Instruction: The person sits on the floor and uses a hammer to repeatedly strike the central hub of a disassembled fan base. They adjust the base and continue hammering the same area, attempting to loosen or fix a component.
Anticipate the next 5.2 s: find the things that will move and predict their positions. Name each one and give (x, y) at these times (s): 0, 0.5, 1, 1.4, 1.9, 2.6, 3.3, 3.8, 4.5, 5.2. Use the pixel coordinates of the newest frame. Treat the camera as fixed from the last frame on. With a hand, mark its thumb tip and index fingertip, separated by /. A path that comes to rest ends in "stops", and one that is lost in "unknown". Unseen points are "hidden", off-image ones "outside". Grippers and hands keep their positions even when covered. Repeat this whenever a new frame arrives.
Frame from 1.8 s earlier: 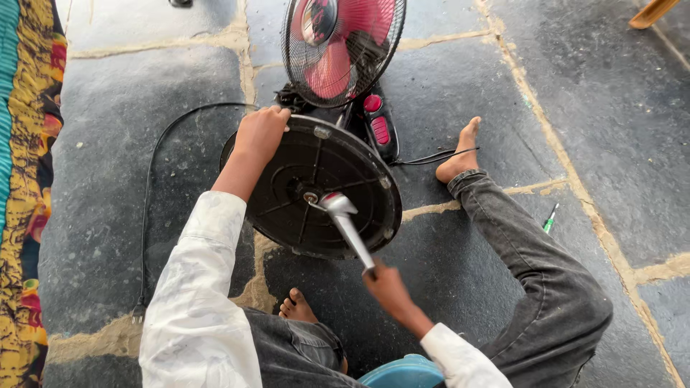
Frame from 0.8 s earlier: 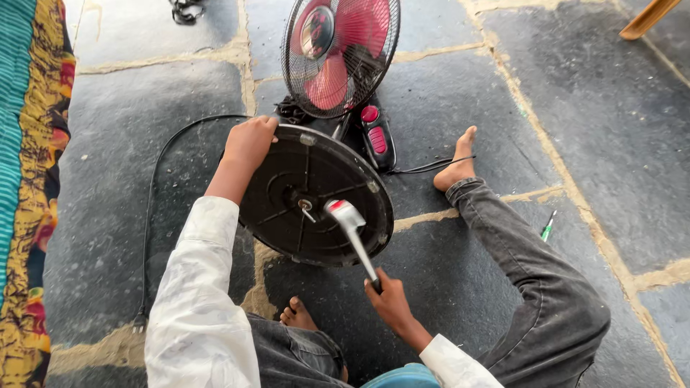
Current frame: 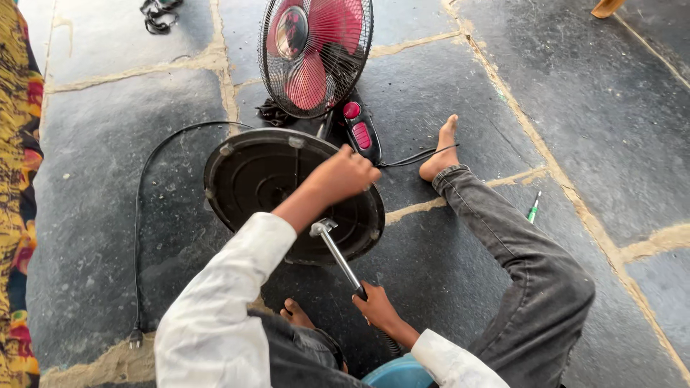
steel claw hammer with black grip: (344, 265) (357, 264) (352, 264) (359, 265) (370, 265) (350, 272) (345, 279) (343, 273) (326, 272) (300, 272)
black and pink pedestal fan with round base: (293, 183) (291, 184) (323, 223) (330, 234) (309, 229) (296, 228) (287, 224) (287, 224) (276, 218) (247, 219)
left hand: (364, 178)/(365, 173) (365, 193)/(361, 193) (323, 204)/(327, 186) (288, 210)/(285, 190) (275, 194)/(276, 173) (268, 183)/(290, 155) (246, 163)/(242, 139) (255, 174)/(253, 150) (233, 166)/(227, 139) (218, 165)/(230, 159)
right hand: (351, 298)/(359, 302) (362, 291)/(370, 297) (364, 286)/(367, 276) (380, 293)/(382, 285) (380, 295)/(384, 293) (370, 309)/(375, 306) (357, 307)/(364, 309) (355, 300)/(358, 300) (341, 301)/(346, 297) (308, 297)/(314, 295)

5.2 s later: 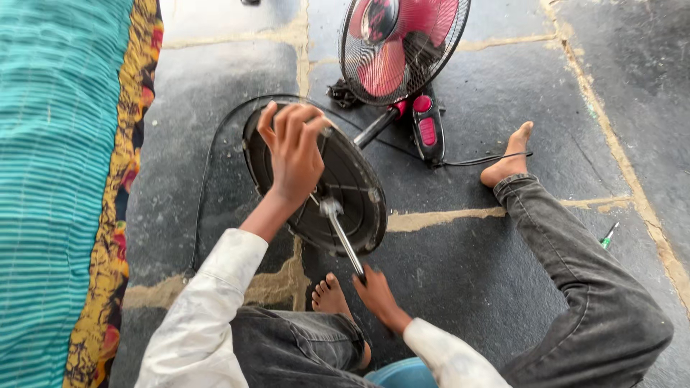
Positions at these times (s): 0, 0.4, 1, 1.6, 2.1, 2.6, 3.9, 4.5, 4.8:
steel claw hammer with black grip: (347, 246) (365, 236) (360, 253) (319, 226) (298, 213) (274, 190) (379, 286) (407, 264) (405, 255)
black and pink pedestal fan with round base: (323, 181) (331, 186) (326, 191) (302, 158) (268, 126) (253, 89) (318, 166) (364, 204) (349, 206)
left hand: (306, 123)/(320, 119) (329, 124)/(340, 114) (346, 166)/(374, 138) (301, 108)/(268, 75) (265, 120)/(248, 98) (262, 134)/(241, 122) (360, 167)/(363, 168) (399, 169)/(400, 169) (357, 158)/(361, 157)
right hand: (351, 272)/(357, 271) (359, 261)/(362, 264) (365, 284)/(368, 282) (325, 250)/(332, 249) (294, 227)/(302, 227) (268, 206)/(285, 206) (392, 323)/(403, 320) (416, 299)/(423, 300) (417, 293)/(423, 295)

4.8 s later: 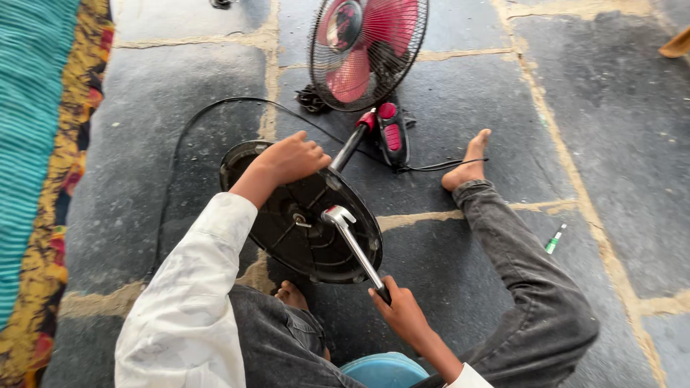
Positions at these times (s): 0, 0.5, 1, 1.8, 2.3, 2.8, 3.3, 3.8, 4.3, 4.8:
steel claw hammer with black grip: (361, 257) (343, 252) (329, 252) (308, 240) (344, 246) (295, 243) (256, 238) (319, 211) (344, 203) (343, 209)
black and pink pedestal fan with round base: (305, 209) (288, 202) (270, 201) (268, 195) (259, 212) (223, 190) (181, 162) (202, 125) (210, 117) (230, 131)
left hand: (312, 161)/(316, 161) (284, 145)/(288, 133) (190, 148)/(188, 114) (194, 154)/(193, 131) (279, 169)/(318, 161) (184, 145)/(197, 103) (170, 142)/(170, 115) (257, 175)/(218, 151) (245, 170)/(225, 167) (272, 178)/(262, 178)
right hand: (371, 293)/(379, 294) (346, 285)/(355, 287) (325, 283)/(335, 284) (316, 276)/(326, 274) (336, 277)/(344, 282) (288, 274)/(298, 275) (261, 273)/(271, 273) (305, 247)/(310, 249) (329, 238)/(333, 240) (328, 243)/(331, 244)

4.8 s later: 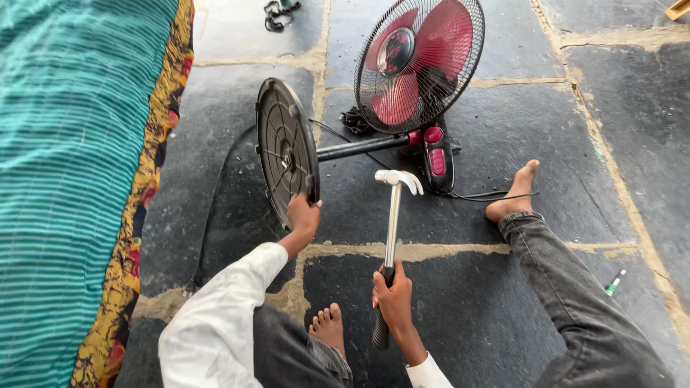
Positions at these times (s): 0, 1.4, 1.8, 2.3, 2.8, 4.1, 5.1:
steel claw hammer with black grip: (391, 239) (307, 246) (283, 169) (284, 194) (293, 214) (276, 180) (335, 280)
left hand: (318, 203)/(309, 202) (234, 251)/(222, 252) (235, 254)/(231, 255) (225, 231)/(218, 230) (239, 224)/(224, 226) (176, 185)/(151, 175) (314, 198)/(337, 172)
right hand: (374, 273)/(377, 274) (311, 279)/(319, 273) (290, 216)/(296, 211) (289, 231)/(298, 228) (296, 243)/(309, 235) (264, 220)/(270, 212) (360, 315)/(365, 304)

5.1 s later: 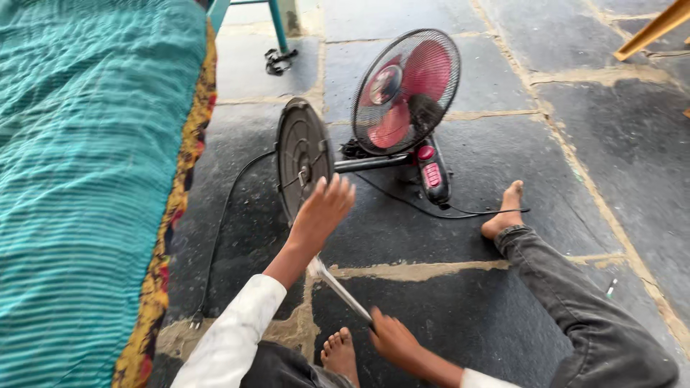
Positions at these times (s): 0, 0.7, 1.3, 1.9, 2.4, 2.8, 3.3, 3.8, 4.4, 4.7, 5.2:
steel claw hammer with black grip: (346, 296) (409, 301) (407, 313) (409, 316) (403, 321) (404, 317) (412, 308) (418, 312) (431, 241) (395, 302) (403, 280)
black and pink pedestal fan with round base: (306, 168) (311, 163) (324, 179) (377, 210) (371, 206) (389, 213) (395, 234) (378, 232) (371, 231) stops
left hand: (328, 213)/(349, 188) (324, 211)/(336, 197) (349, 214)/(344, 214) (387, 181)/(392, 178) (381, 171)/(382, 170) (446, 221)/(442, 214) (404, 197)/(405, 194) (384, 191)/(394, 181) (287, 131)/(279, 106) (307, 166)/(321, 142) (301, 162)/(307, 143)
right hand: (373, 330)/(377, 319) (429, 332)/(431, 317) (433, 341)/(429, 328) (428, 353)/(433, 354) (425, 358)/(428, 358) (422, 355)/(426, 357) (425, 342)/(431, 345) (424, 357)/(434, 360) (425, 273)/(435, 282) (415, 338)/(420, 336) (409, 320)/(413, 329)

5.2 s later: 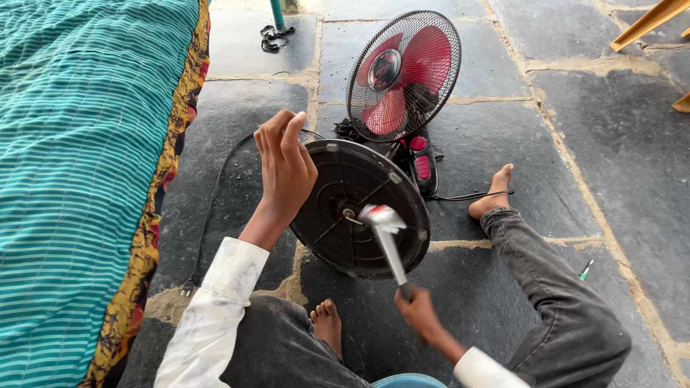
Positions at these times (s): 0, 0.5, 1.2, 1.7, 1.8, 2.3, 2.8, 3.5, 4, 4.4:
steel claw hammer with black grip: (392, 257) (411, 259) (451, 261) (392, 250) (408, 253) (378, 261) (453, 256) (436, 280) (424, 290) (421, 288)
left hand: (295, 135)/(301, 115) (291, 136)/(298, 116) (308, 141)/(313, 124) (311, 139)/(317, 123) (309, 142)/(317, 125) (320, 160)/(333, 141) (382, 187)/(405, 175) (377, 170)/(388, 159) (374, 174)/(383, 157) (381, 191)/(384, 191)
right hand: (397, 293)/(399, 302) (415, 286)/(419, 288) (421, 276)/(427, 289) (394, 286)/(400, 292) (398, 281)/(402, 290) (387, 300)/(390, 296) (450, 289)/(453, 295) (437, 308)/(441, 313) (433, 316)/(442, 310) (429, 316)/(441, 306)

